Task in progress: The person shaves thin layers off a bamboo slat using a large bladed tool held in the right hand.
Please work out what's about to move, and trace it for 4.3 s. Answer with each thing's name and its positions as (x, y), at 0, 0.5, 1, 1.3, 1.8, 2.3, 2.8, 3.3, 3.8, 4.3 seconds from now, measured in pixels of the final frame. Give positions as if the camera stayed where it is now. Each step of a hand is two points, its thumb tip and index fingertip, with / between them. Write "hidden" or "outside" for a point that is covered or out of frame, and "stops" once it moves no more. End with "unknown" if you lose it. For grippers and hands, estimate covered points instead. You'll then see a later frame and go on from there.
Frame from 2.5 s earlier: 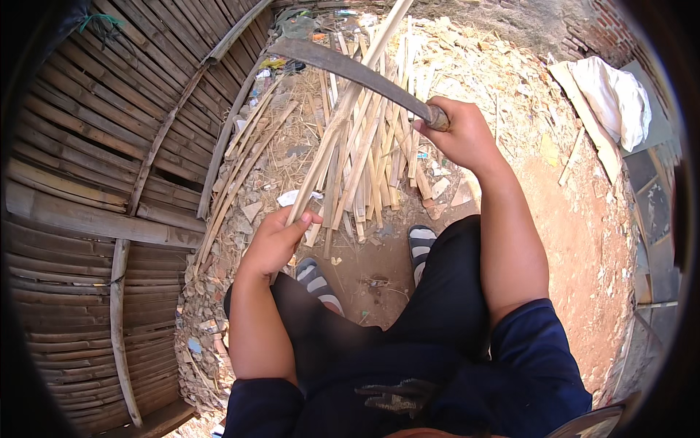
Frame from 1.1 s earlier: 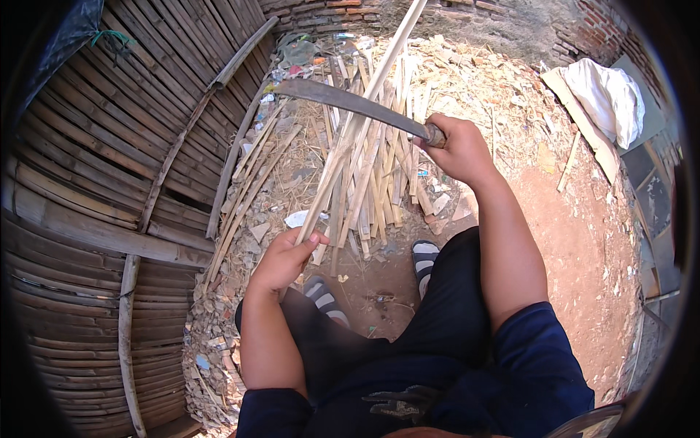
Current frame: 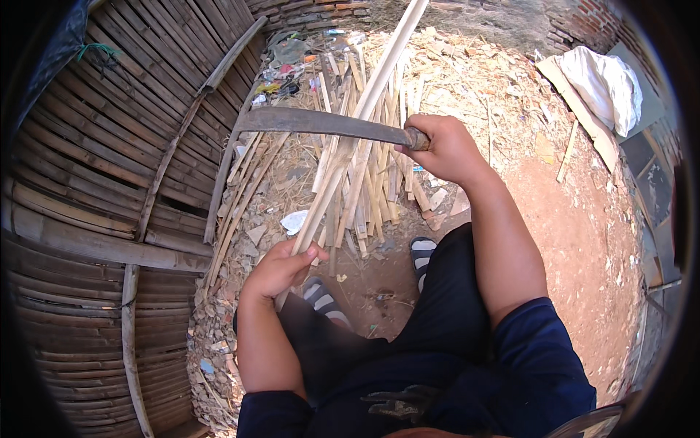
machete with wooden handle: (337, 125) (328, 157) (327, 166) (357, 100) (344, 114) (341, 130) (342, 124) (352, 107) (360, 94) (406, 67)
long bamboo slat: (346, 148) (348, 146) (351, 148) (351, 142) (349, 145) (351, 145) (357, 140) (359, 138) (361, 135) (366, 136)
right hand: (399, 147)/(412, 138) (395, 163)/(402, 146) (395, 163)/(404, 150) (406, 143)/(416, 136) (403, 150)/(410, 139) (399, 156)/(409, 145) (399, 155)/(408, 142) (402, 148)/(414, 140) (405, 145)/(416, 137) (425, 125)/(435, 122)

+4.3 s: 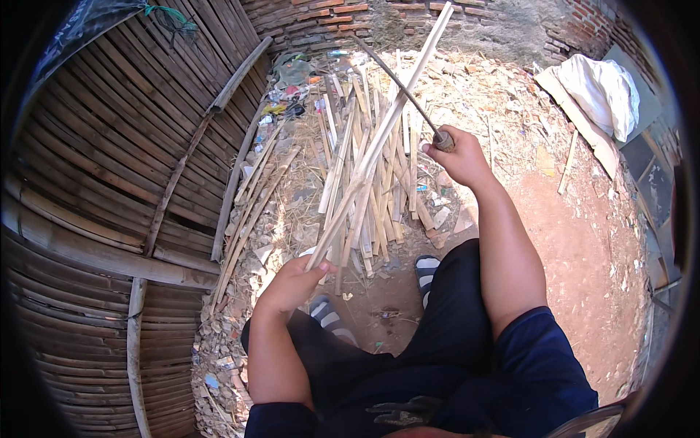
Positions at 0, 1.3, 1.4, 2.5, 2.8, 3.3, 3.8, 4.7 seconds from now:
machete with wooden handle: (406, 92) (350, 163) (356, 145) (395, 98) (345, 172) (345, 178) (353, 168) (358, 168)
left hand: (330, 262)/(336, 270) (326, 265)/(331, 269) (325, 265)/(330, 269) (319, 262)/(322, 264) stops
right hand: (425, 148)/(434, 145) (410, 173)/(417, 161) (412, 168)/(420, 158) (418, 152)/(430, 147) (404, 181)/(411, 167) (404, 179)/(411, 167) (411, 179)/(416, 166) (413, 182)/(420, 172)

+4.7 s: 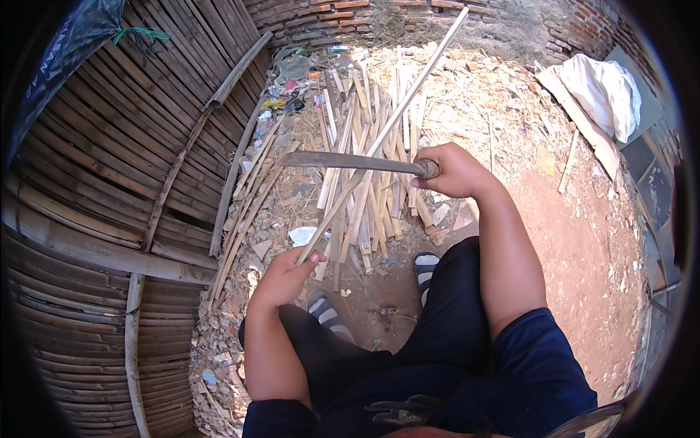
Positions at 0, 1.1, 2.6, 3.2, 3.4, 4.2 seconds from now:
machete with wooden handle: (361, 162) (369, 133) (391, 112) (402, 83) (357, 162) (339, 178)
long bamboo slat: (374, 150) (375, 151) (369, 148) (361, 143) (359, 149) (352, 148)
right hand: (416, 178)/(423, 168) (420, 172)/(425, 160) (417, 163)/(427, 157) (415, 166)/(426, 163) (410, 192)/(417, 182) (402, 203)/(408, 189)

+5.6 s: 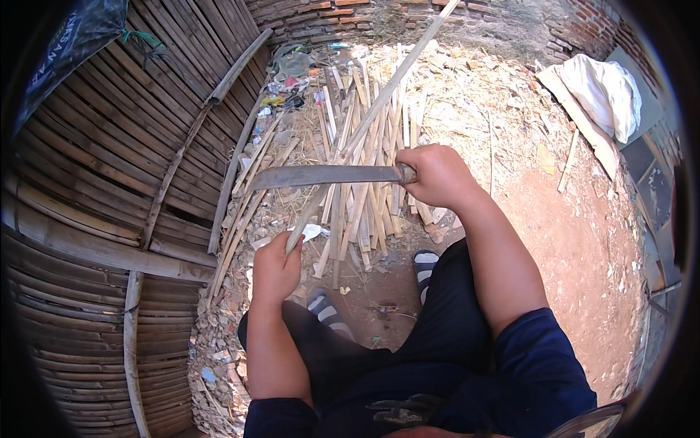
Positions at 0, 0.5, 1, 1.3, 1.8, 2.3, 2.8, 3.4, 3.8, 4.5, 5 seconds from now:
machete with wooden handle: (334, 174) (345, 145) (354, 122) (325, 168) (326, 185) (328, 196) (341, 153) (333, 170) (383, 92) (365, 106) (394, 80)
long bamboo slat: (354, 141) (349, 133) (332, 139) (347, 146) (346, 148) (357, 148) (356, 140) (357, 147) (357, 141) (358, 142) (350, 142)
left hand: (298, 241)/(297, 237) (298, 241)/(297, 239) (297, 240)/(301, 240) (303, 247)/(306, 248) (306, 249)/(310, 250) stops
right hand: (407, 176)/(408, 168) (403, 169)/(411, 160) (410, 159)/(418, 152) (404, 167)/(405, 160) (405, 175)/(405, 168) (405, 178)/(403, 170) (405, 169)/(411, 161) (402, 179)/(405, 167) (413, 145)/(424, 141) (410, 153)/(419, 145) (417, 137)/(428, 137)

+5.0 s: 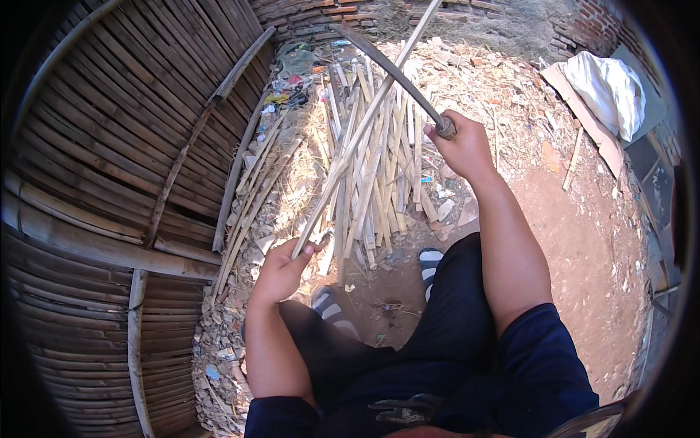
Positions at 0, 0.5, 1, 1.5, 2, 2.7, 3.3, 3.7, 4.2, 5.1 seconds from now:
machete with wooden handle: (399, 77) (325, 168) (324, 207) (335, 162) (367, 104) (333, 156) (341, 140) (401, 79) (399, 82) (322, 201)
long bamboo slat: (355, 139) (355, 141) (353, 143) (349, 140) (350, 140) (346, 135) (368, 133) (362, 135) (349, 136) (349, 138)
left hand: (313, 247)/(318, 248) (312, 249)/(318, 252) (312, 248)/(317, 251) (312, 248)/(318, 250) (314, 246)/(319, 247) (311, 243)/(316, 243) (312, 242)/(313, 240) (309, 242)/(310, 241) (300, 243)/(300, 239) (304, 237)/(304, 235)
right hand: (423, 134)/(433, 135) (402, 168)/(407, 160) (405, 188)/(400, 179) (409, 170)/(411, 162) (417, 146)/(426, 141) (408, 168)/(412, 157) (403, 166)/(412, 155) (423, 137)/(432, 132) (425, 141)/(434, 136) (399, 188)/(396, 179)

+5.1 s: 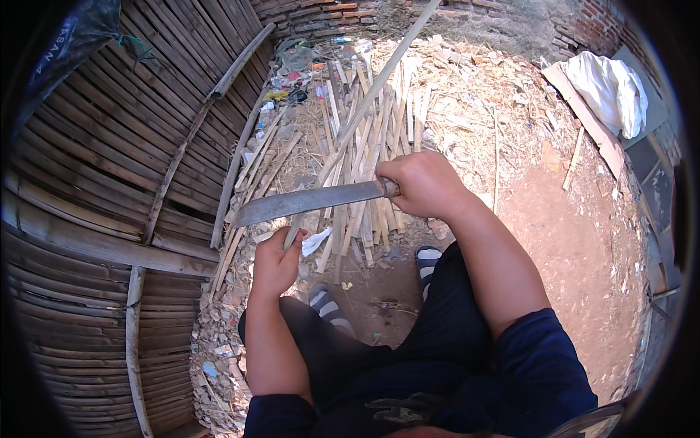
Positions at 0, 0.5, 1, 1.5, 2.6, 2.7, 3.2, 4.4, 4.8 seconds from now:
machete with wooden handle: (319, 198) (330, 154) (342, 142) (331, 174) (333, 190) (356, 125) (342, 162) (410, 80) (361, 131)
long bamboo slat: (347, 135) (350, 134) (359, 131) (352, 138) (363, 138) (358, 141) (361, 140) (371, 135) (366, 144)
left hand: (300, 235)/(301, 233) (309, 243)/(315, 245) (313, 246)/(318, 248) (314, 246)/(322, 249) stops
right hand: (397, 186)/(394, 176) (402, 164)/(410, 156) (407, 163)/(411, 153) (396, 181)/(398, 167) (402, 182)/(401, 169) (411, 156)/(416, 149) (407, 166)/(411, 156) (428, 138)/(436, 132) (413, 159)/(418, 147)

